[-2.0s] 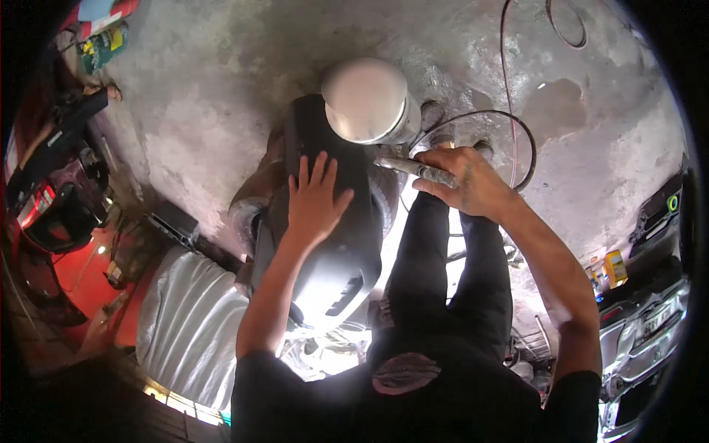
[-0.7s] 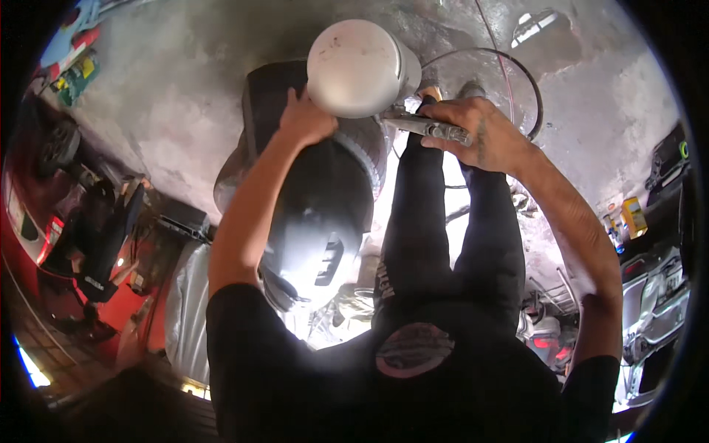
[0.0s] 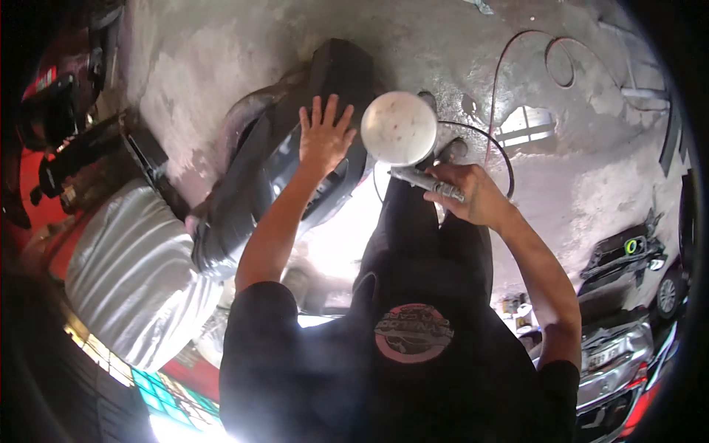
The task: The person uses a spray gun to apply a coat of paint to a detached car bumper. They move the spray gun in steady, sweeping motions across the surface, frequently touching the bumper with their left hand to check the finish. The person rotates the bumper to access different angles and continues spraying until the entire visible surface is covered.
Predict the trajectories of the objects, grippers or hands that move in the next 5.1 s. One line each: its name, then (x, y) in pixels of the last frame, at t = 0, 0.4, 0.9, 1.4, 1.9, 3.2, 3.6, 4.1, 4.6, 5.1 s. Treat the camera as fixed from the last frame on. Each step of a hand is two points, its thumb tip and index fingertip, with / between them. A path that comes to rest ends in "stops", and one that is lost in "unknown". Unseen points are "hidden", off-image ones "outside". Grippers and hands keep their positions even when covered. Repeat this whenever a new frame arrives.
metal spray gun with paint cup: (410, 161) (424, 177) (409, 182) (399, 230) (407, 246) (404, 307) (417, 303) (434, 271) (457, 274) (449, 272)
left hand: (352, 138)/(351, 112) (374, 197)/(380, 176) (328, 183)/(303, 169) (363, 198)/(336, 185) (313, 198)/(281, 190) (427, 306)/(435, 297) (435, 303)/(441, 294) (443, 307)/(448, 293) (462, 297)/(464, 281) (465, 280)/(469, 270)
right hand: (429, 203)/(432, 175) (432, 223)/(440, 193) (417, 231)/(420, 202) (410, 267)/(408, 241) (398, 279)/(405, 260) (381, 327)/(395, 307) (393, 325)/(409, 315) (412, 306)/(424, 280) (433, 305)/(440, 287) (431, 305)/(441, 291)

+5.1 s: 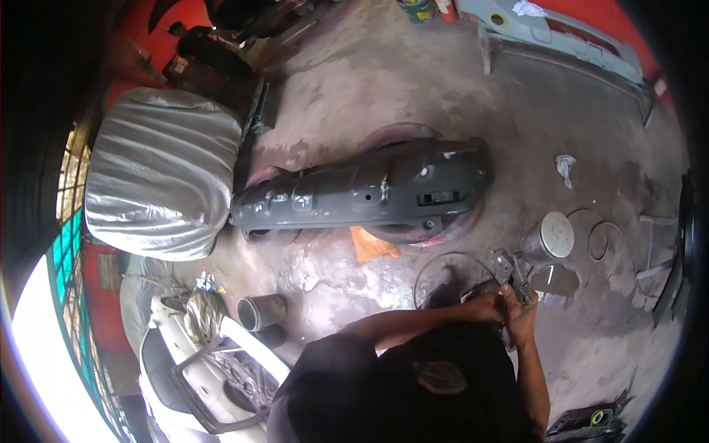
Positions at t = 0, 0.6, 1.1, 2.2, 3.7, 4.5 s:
metal spray gun with paint cup: (530, 257) (507, 266) (484, 277) (489, 289) (493, 295) (485, 295)
left hand: (504, 320)/(509, 315) (486, 325)/(490, 321) (466, 331)/(473, 327) (459, 340)/(474, 327) (454, 345)/(471, 335) (449, 344)/(463, 335)
right hand: (506, 286)/(508, 289) (478, 292)/(483, 296) (456, 302)/(461, 301) (458, 307)/(467, 305) (455, 316)/(464, 307) (453, 313)/(460, 313)

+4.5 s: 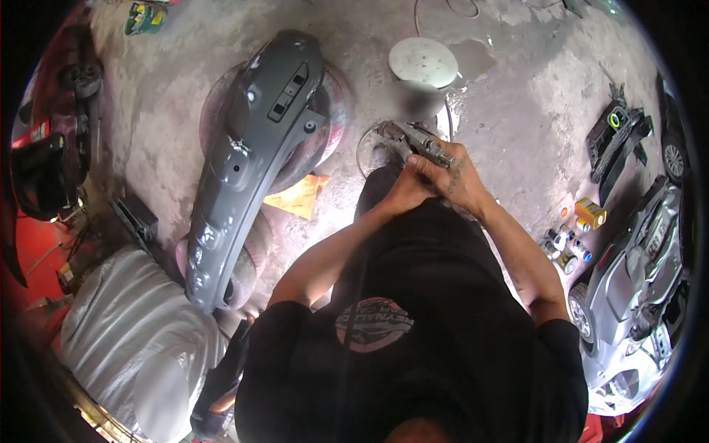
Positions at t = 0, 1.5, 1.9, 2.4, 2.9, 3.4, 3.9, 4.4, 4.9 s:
metal spray gun with paint cup: (419, 111) (439, 101) (427, 96) (427, 89) (421, 98) (420, 101) (429, 93) (426, 96) (427, 88)
left hand: (445, 187)/(447, 166) (455, 184)/(459, 166) (452, 177)/(453, 156) (449, 177)/(452, 169) (452, 180)/(451, 158) (452, 179)/(453, 158) (460, 171)/(461, 153) (462, 171)/(462, 153) (464, 171)/(463, 148)
right hand: (412, 159)/(419, 152) (430, 146)/(436, 144) (420, 144)/(424, 132) (418, 136)/(425, 136) (418, 144)/(425, 136) (420, 150)/(423, 136) (427, 137)/(439, 139) (430, 145)/(434, 135) (431, 138)/(439, 137)

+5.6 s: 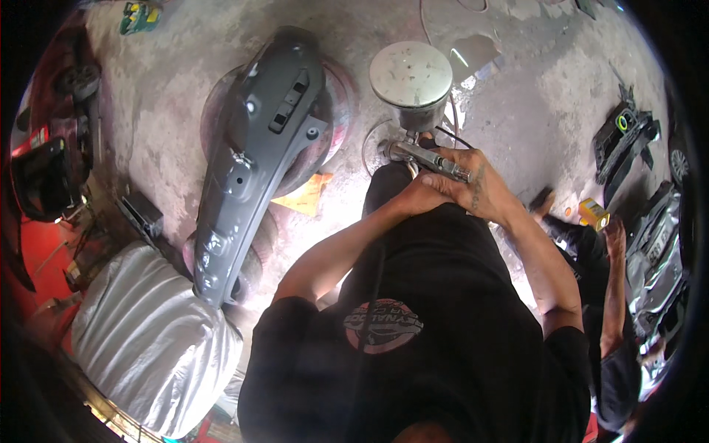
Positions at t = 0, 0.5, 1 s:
metal spray gun with paint cup: (417, 122) (394, 20) outside
left hand: (462, 198)/(463, 178) (405, 183)/(407, 179) (375, 183)/(376, 184)
right hand: (425, 179)/(430, 166) (399, 80)/(417, 60) (398, 30)/(417, 27)

